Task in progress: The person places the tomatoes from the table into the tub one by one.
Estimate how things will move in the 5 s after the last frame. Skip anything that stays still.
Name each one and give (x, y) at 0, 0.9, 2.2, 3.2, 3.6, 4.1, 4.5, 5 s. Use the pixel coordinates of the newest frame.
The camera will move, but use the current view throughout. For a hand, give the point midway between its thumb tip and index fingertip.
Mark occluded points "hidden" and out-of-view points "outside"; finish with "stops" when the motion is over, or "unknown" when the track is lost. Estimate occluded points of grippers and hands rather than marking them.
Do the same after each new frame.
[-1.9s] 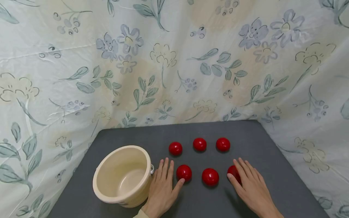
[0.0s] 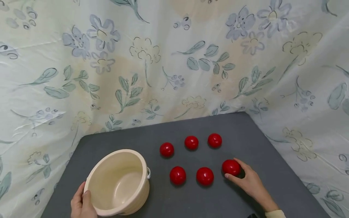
red tomato: (231, 168) (205, 124) (128, 127) (125, 164) (130, 172) (135, 194) stops
left hand: (84, 189) (92, 181) stops
right hand: (231, 166) (206, 122) (128, 127) (119, 167) (126, 176) (119, 164) (128, 145) (182, 119)

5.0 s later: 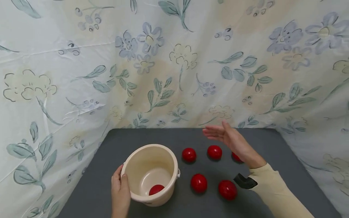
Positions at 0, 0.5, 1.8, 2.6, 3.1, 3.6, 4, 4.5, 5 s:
red tomato: (227, 190) (227, 190) (227, 190) (227, 190) (231, 189) (230, 190) (234, 185) (240, 171) (238, 158)
right hand: (214, 124) (256, 121) (241, 168) (232, 189) (229, 192) (229, 192) (233, 185) (238, 169) (238, 156)

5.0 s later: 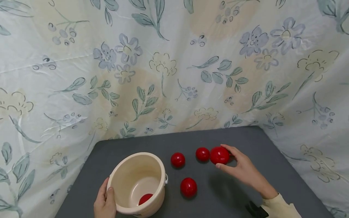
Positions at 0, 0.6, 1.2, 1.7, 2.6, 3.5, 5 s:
red tomato: (220, 156) (214, 138) (204, 128) (181, 133) (146, 160) (139, 179) (136, 190)
right hand: (220, 155) (216, 136) (206, 127) (183, 132) (147, 159) (138, 181) (145, 158)

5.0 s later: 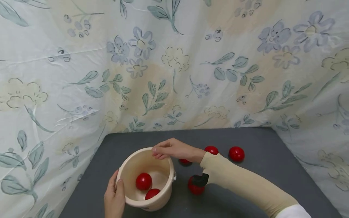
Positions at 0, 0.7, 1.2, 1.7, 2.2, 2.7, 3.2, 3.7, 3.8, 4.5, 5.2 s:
red tomato: (196, 186) (196, 186) (196, 186) (196, 186) (196, 185) (196, 185) (197, 178) (198, 154) (198, 149) (178, 137) (157, 154)
right hand: (154, 153) (194, 129) (194, 148) (196, 166) (193, 183) (193, 186) (195, 178) (198, 152) (198, 147) (179, 135) (157, 152)

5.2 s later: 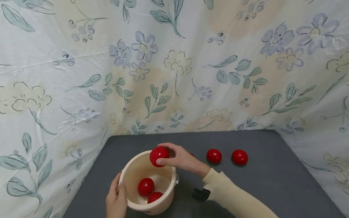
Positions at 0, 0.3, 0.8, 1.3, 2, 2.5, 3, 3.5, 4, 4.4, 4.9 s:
red tomato: (159, 157) (158, 161) (159, 167) (163, 185) stops
right hand: (159, 155) (158, 160) (158, 163) (159, 160) (163, 152) (181, 143) (200, 137) (232, 132) (246, 131) (243, 135) (240, 143)

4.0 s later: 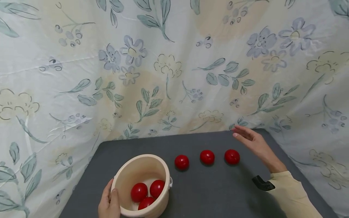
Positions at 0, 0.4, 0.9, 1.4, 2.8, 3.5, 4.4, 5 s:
red tomato: (232, 157) (232, 157) (232, 157) (232, 157) (231, 156) (235, 147) (243, 116) (228, 121)
right hand: (236, 131) (234, 135) (232, 142) (232, 148) (232, 154) (238, 143) (247, 113) (230, 116)

